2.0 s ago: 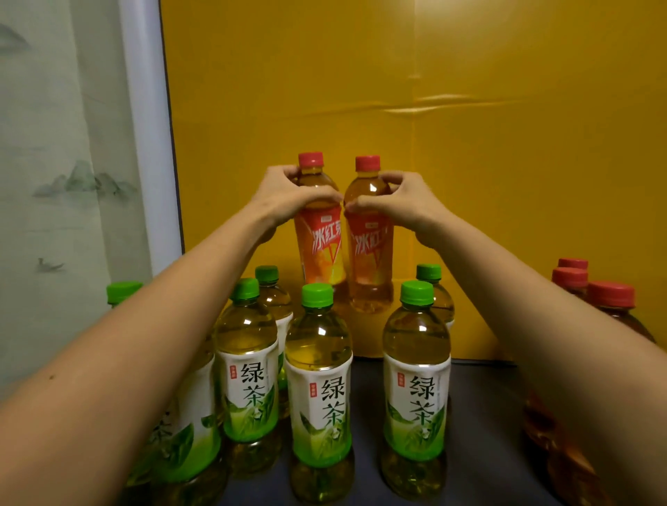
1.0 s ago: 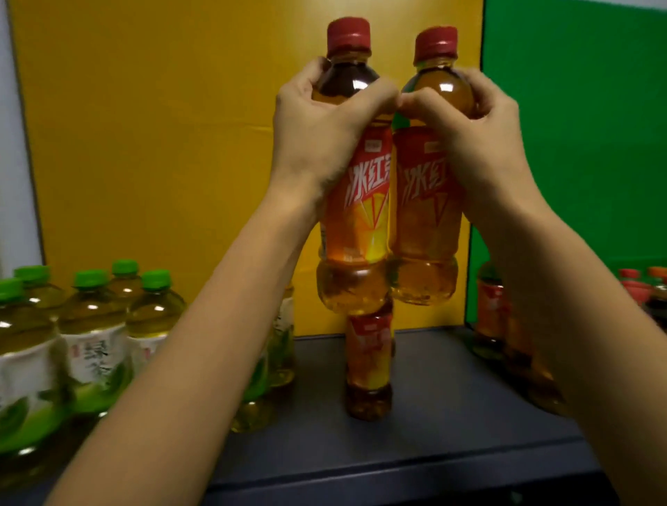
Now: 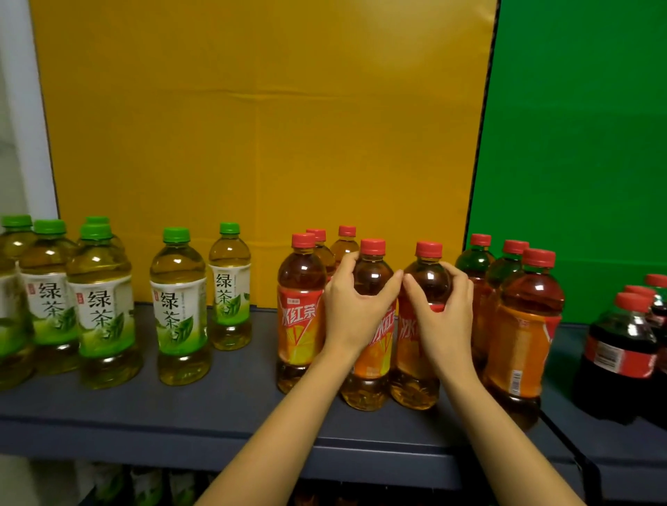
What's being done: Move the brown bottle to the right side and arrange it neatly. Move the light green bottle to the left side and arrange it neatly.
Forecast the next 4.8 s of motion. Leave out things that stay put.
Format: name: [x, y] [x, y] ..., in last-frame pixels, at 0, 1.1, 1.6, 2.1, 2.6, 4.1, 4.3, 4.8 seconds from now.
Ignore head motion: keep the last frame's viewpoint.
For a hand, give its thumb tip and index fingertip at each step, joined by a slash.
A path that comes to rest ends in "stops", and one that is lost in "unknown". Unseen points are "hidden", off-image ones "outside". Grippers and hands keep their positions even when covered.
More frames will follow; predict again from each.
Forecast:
red-capped iced tea bottle: [421, 323] [386, 321] stops
green tea bottle: [179, 306] [177, 304] [190, 289] [201, 284] [182, 247] stops
green tea bottle: [230, 286] [230, 286] [246, 286] [248, 286] [214, 258] stops
green tea bottle: [102, 308] [102, 308] [102, 308] [102, 308] [102, 308] [246, 300] stops
green tea bottle: [51, 297] [51, 297] [51, 297] [51, 297] [51, 297] [79, 295] [86, 296] [179, 300]
left hand: [403, 270]/[383, 261] [199, 338]/[169, 291] [205, 321]/[181, 299] [216, 312]/[199, 296] [138, 344]/[136, 346] [110, 321]/[63, 302] [117, 321]/[74, 297] [203, 326]/[173, 306]
right hand: [404, 278]/[432, 260] [223, 293]/[251, 265] [223, 310]/[259, 290] [223, 307]/[260, 290] [159, 288]/[161, 277] [214, 325]/[246, 299] [217, 329]/[250, 298] [210, 327]/[255, 300]

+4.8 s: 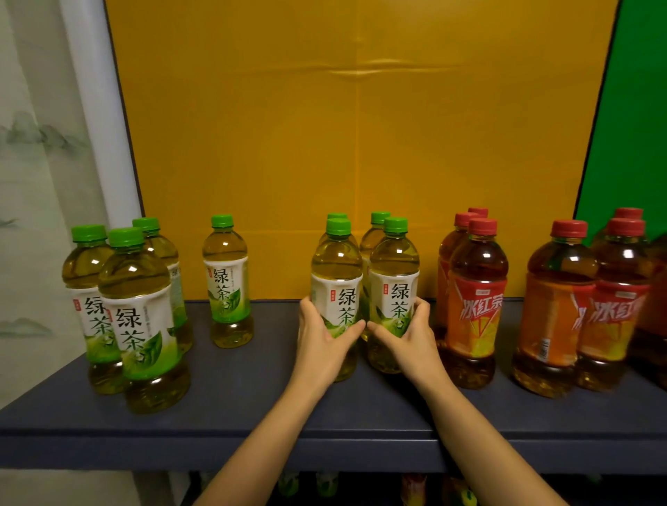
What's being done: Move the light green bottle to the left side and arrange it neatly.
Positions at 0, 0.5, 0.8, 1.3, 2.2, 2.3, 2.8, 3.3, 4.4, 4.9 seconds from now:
green tea bottle: [226, 281] [226, 281] [226, 281] [226, 281] [211, 282] [220, 282] [276, 280] [282, 280] [273, 278] [264, 237]
green tea bottle: [141, 319] [141, 319] [141, 319] [141, 319] [150, 311] [150, 310] [169, 310] [218, 291] [240, 280] [240, 280]
left hand: [363, 322]/[326, 304] [360, 314]/[332, 298] [361, 314]/[334, 298] [258, 317]/[251, 303] [185, 372]/[131, 316] [185, 365]/[134, 312] [198, 350]/[165, 307] [244, 318]/[214, 295] [226, 311]/[216, 289] [139, 337]/[66, 298]
right hand: [367, 323]/[401, 291] [370, 307]/[398, 291] [371, 305]/[392, 291] [369, 307]/[383, 270] [203, 301]/[249, 268] [212, 301]/[256, 266] [266, 298]/[306, 267] [267, 299]/[309, 277] [251, 309]/[292, 263] [149, 314]/[192, 274]

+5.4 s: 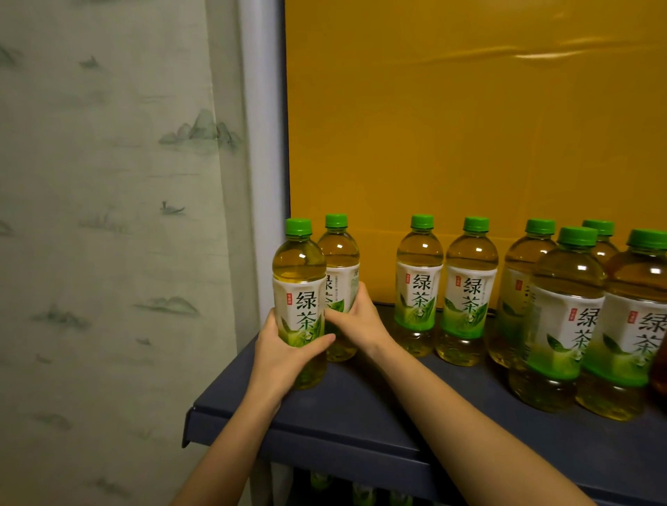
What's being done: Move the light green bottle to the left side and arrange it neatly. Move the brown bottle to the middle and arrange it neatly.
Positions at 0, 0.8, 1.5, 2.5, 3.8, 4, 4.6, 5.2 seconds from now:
green tea bottle: [628, 323] [628, 323] [628, 323] [628, 325] [615, 322] stops
green tea bottle: [300, 303] [329, 305] [412, 304] [416, 303] [427, 307] stops
green tea bottle: [339, 287] [480, 312] stops
left hand: [335, 339]/[303, 303] [359, 341]/[334, 301] [439, 341]/[409, 312] [469, 349]/[413, 288] outside outside outside outside/[650, 327]
right hand: [316, 312]/[335, 285] [452, 337]/[476, 303] [460, 339]/[492, 303] [589, 338]/[610, 291] outside outside outside outside

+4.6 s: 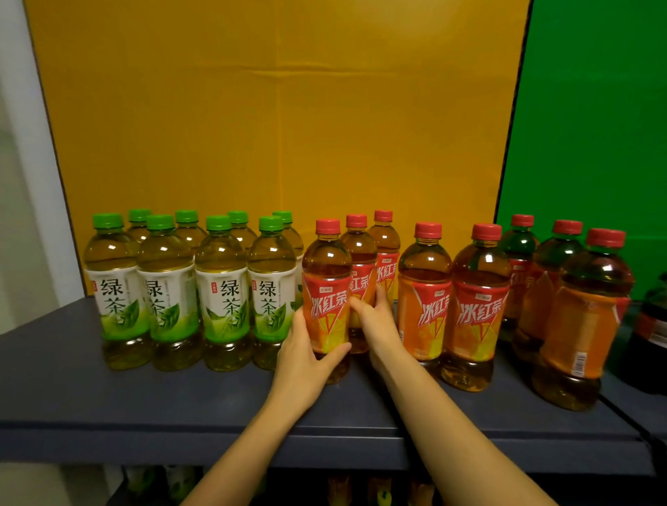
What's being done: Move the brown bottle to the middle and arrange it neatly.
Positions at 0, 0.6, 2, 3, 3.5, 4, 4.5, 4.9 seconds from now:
red-capped iced tea bottle: [424, 303] [424, 303] [424, 303] [434, 305] [406, 309] [346, 303] [332, 300] [331, 298]
red-capped iced tea bottle: [327, 299] [334, 291] [343, 245] stops
red-capped iced tea bottle: [359, 282] [368, 279] [378, 258] stops
red-capped iced tea bottle: [386, 266] [386, 266] [386, 266] [400, 259] [440, 167] [447, 152] [400, 293] [392, 300]
left hand: [350, 343]/[320, 302] [353, 331]/[317, 295] [455, 336]/[410, 277] [463, 331]/[426, 270] [433, 333]/[397, 277] [379, 331]/[342, 282] [353, 329]/[321, 288] [345, 338]/[318, 294]
right hand: [341, 293]/[360, 272] [346, 290]/[375, 272] [439, 159]/[426, 153] [397, 249]/[385, 237] [431, 138]/[440, 118] [434, 96]/[447, 79] [386, 258]/[410, 227] [374, 283]/[410, 246]

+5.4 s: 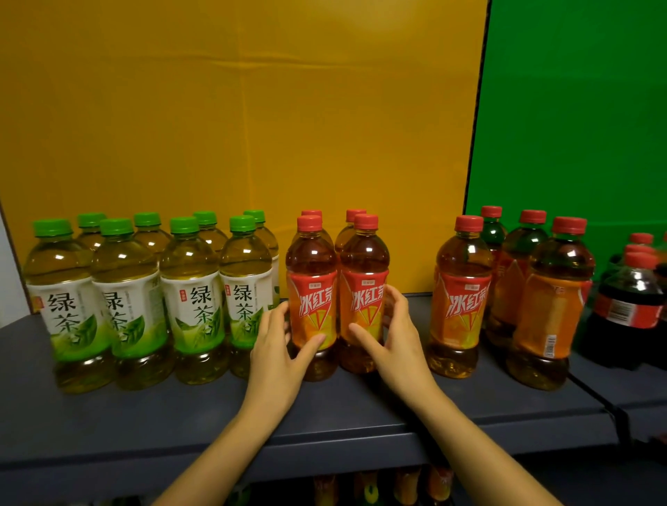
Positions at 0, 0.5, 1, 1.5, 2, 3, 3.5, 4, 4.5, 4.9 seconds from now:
red-capped iced tea bottle: [461, 296] [461, 296] [461, 296] [456, 294] [423, 285] [405, 274] [395, 271] [390, 240] stops
red-capped iced tea bottle: [552, 303] [552, 303] [552, 303] [551, 302] [481, 290] [446, 271] [436, 270] [432, 244] stops
red-capped iced tea bottle: [517, 280] [517, 280] [517, 280] [517, 280] [517, 280] [517, 280] [517, 280] [517, 280] [536, 280] [547, 279]
red-capped iced tea bottle: [491, 242] [491, 242] [491, 242] [491, 242] [491, 242] [491, 242] [491, 242] [491, 242] [486, 264] [491, 273]
left hand: [323, 334]/[294, 296] [316, 332]/[288, 288] [469, 345]/[425, 289] [480, 333]/[438, 288] [447, 315]/[409, 280] [419, 300]/[383, 274] [411, 297]/[374, 273] [464, 302]/[457, 279] [500, 282]/[465, 260] [508, 296]/[470, 268]
right hand: [347, 324]/[379, 279] [390, 324]/[401, 284] [544, 316]/[577, 287] [513, 346]/[524, 296] [458, 328]/[477, 276] [431, 302]/[455, 266] [424, 299]/[450, 265] [517, 288]/[560, 253] [507, 303]/[530, 284] [517, 301]/[539, 283]

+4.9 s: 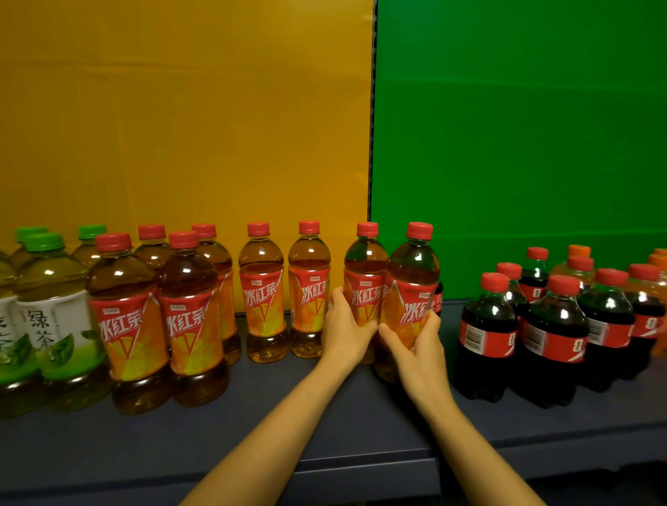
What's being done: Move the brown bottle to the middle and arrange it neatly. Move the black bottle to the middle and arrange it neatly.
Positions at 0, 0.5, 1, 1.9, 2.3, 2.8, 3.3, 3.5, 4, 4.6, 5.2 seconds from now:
red-capped iced tea bottle: [127, 322] [127, 322] [127, 322] [129, 323] [146, 318] [145, 324] [145, 324] [145, 324] [145, 324] [145, 324] hidden
red-capped iced tea bottle: [410, 300] [351, 319] [321, 310] [314, 309] stops
red-capped iced tea bottle: [366, 292] [296, 316] [261, 313] [261, 313] [257, 312] stops
small cola bottle: [438, 297] [438, 297] [438, 297] [438, 297] [438, 297] [438, 297] [438, 297] [438, 297] [401, 293] [397, 295] [406, 295]
small cola bottle: [486, 335] [486, 335] [486, 335] [486, 335] [486, 335] [486, 335] [486, 335] [486, 335] [441, 322] [442, 295] [439, 294]
left hand: [382, 317]/[350, 285] [318, 350]/[278, 311] [283, 347]/[239, 303] [179, 354]/[109, 307] [192, 350]/[137, 302] [169, 340]/[103, 291] [385, 353]/[377, 331] [427, 327]/[397, 286] [417, 319]/[394, 289] [413, 317]/[385, 289] [422, 314]/[391, 285]
right hand: [377, 325]/[407, 304] [325, 348]/[352, 314] [295, 332]/[335, 297] [276, 330]/[323, 278] [270, 333]/[311, 283] [300, 324]/[325, 288] [504, 349]/[523, 306] [478, 362]/[513, 307] [429, 351]/[449, 309] [426, 316]/[456, 295] [428, 323]/[451, 297]

